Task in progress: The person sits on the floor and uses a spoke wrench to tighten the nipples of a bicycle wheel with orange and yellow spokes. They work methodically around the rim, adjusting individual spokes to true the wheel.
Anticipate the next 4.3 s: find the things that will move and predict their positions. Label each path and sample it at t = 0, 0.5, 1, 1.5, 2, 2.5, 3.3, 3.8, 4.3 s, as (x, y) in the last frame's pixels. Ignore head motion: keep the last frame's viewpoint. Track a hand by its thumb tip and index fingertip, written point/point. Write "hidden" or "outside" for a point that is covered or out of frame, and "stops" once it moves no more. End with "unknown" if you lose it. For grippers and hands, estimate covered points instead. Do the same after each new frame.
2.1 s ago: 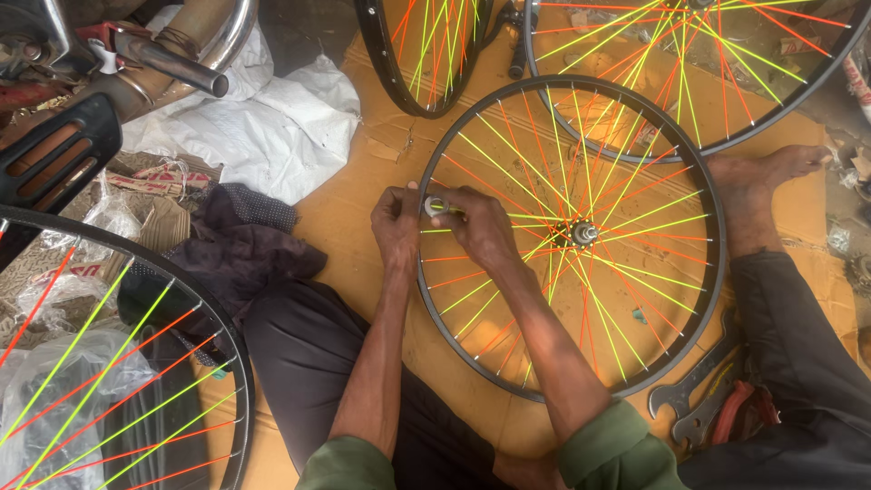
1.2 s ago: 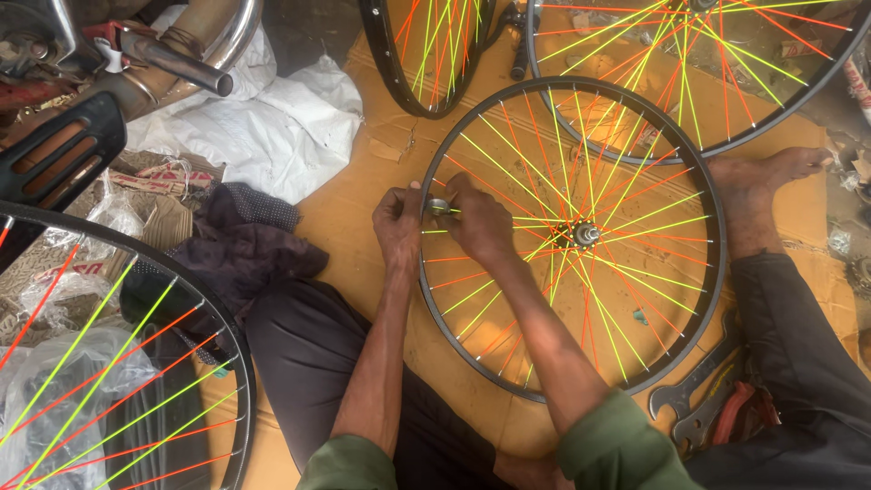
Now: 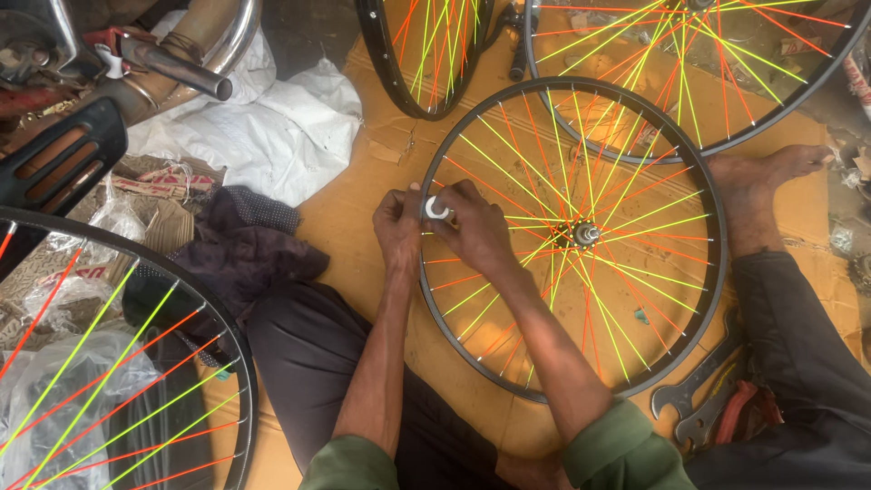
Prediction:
round silver spoke wrench: (438, 208) (435, 209) (438, 208) (450, 232) (440, 203) (439, 193) stops
left hand: (413, 184)/(418, 209) (414, 185)/(420, 209) (414, 187)/(420, 206) (415, 183)/(420, 204) (420, 184)/(432, 186) (415, 186)/(426, 182) (414, 185)/(423, 184) stops
right hand: (430, 222)/(442, 208) (439, 199)/(450, 205) (432, 228)/(447, 208) (451, 247)/(448, 222) (441, 212)/(443, 197) (437, 204)/(450, 196) (434, 207)/(445, 196) (433, 209)/(447, 191) (433, 206)/(446, 186)

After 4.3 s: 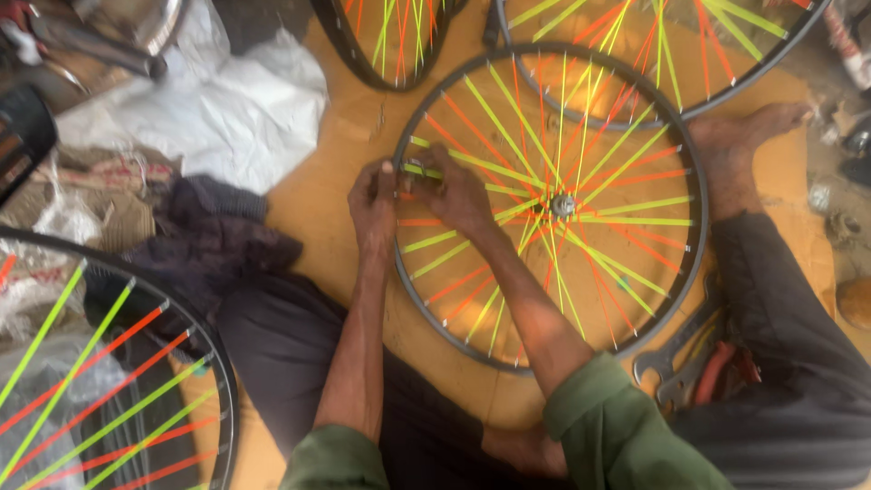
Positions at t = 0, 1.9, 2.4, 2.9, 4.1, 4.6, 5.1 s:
round silver spoke wrench: (414, 170) (411, 165) (411, 165) (411, 165) (416, 168) (415, 169) (418, 198)
left hand: (386, 165)/(396, 166) (385, 163)/(396, 164) (385, 161)/(396, 162) (384, 163)/(395, 163) (389, 165)/(400, 165) (388, 163)/(394, 176) (383, 165)/(388, 191)

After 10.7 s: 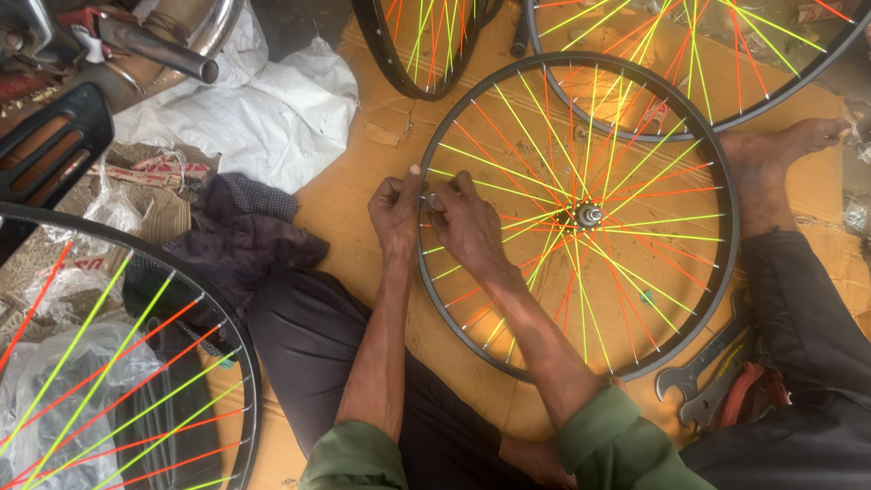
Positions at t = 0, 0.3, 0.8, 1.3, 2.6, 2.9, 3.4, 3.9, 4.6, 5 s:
round silver spoke wrench: (434, 201) (433, 201) (431, 202) (437, 196) (434, 225) (432, 222) (438, 173) (438, 180) stops
left hand: (413, 168)/(414, 195) (413, 166)/(409, 200) (412, 168)/(409, 199) (413, 166)/(409, 199) (416, 167)/(417, 194) (416, 167)/(420, 191) (417, 169)/(426, 167) (415, 171)/(423, 172) (415, 170)/(423, 177) (417, 172)/(423, 181)
right hand: (435, 213)/(442, 204) (437, 188)/(446, 189) (440, 206)/(444, 193) (436, 211)/(442, 197) (434, 236)/(434, 224) (432, 233)/(433, 217) (435, 182)/(443, 178) stops

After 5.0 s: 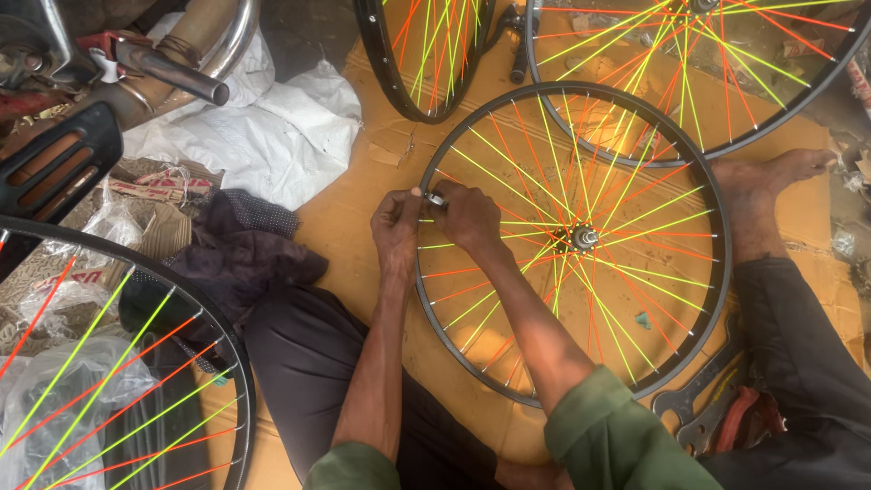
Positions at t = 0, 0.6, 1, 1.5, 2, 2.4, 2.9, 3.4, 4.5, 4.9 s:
round silver spoke wrench: (435, 200) (434, 201) (438, 198) (433, 220) (429, 223) (427, 223) (428, 225) (429, 225) (427, 220) (433, 219)
left hand: (416, 191)/(422, 201) (415, 192)/(422, 198) (416, 189)/(417, 208) (410, 186)/(408, 220) (409, 188)/(406, 220) (406, 189)/(404, 220) (410, 189)/(408, 220) (409, 188)/(405, 221) (405, 191)/(399, 224) (410, 191)/(409, 224)
right hand: (429, 206)/(440, 200) (430, 204)/(445, 197) (433, 198)/(451, 203) (438, 231)/(438, 210) (431, 229)/(446, 212) (427, 229)/(445, 213) (430, 232)/(443, 217) (429, 238)/(442, 218) (425, 237)/(434, 222) (430, 221)/(442, 222)

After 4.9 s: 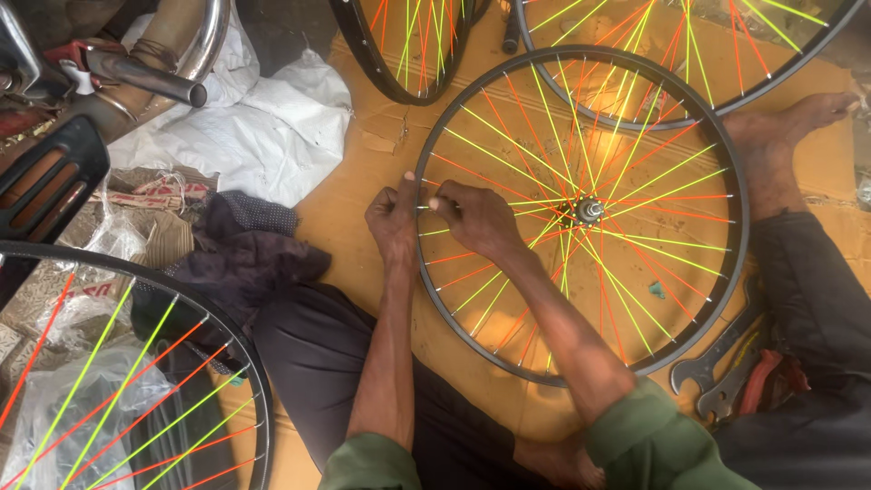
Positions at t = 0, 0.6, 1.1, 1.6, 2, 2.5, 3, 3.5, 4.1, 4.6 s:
round silver spoke wrench: (434, 203) (432, 209) (437, 203) (435, 200) (448, 230) (435, 181) stops
left hand: (408, 176)/(411, 210) (410, 172)/(407, 210) (409, 174)/(406, 209) (409, 173)/(409, 208) (409, 172)/(410, 205) (410, 173)/(423, 176) stops
right hand: (432, 205)/(444, 205) (440, 211)/(444, 197) (429, 219)/(450, 196) (430, 200)/(448, 188) (443, 242)/(437, 219) (429, 197)/(441, 181) stops

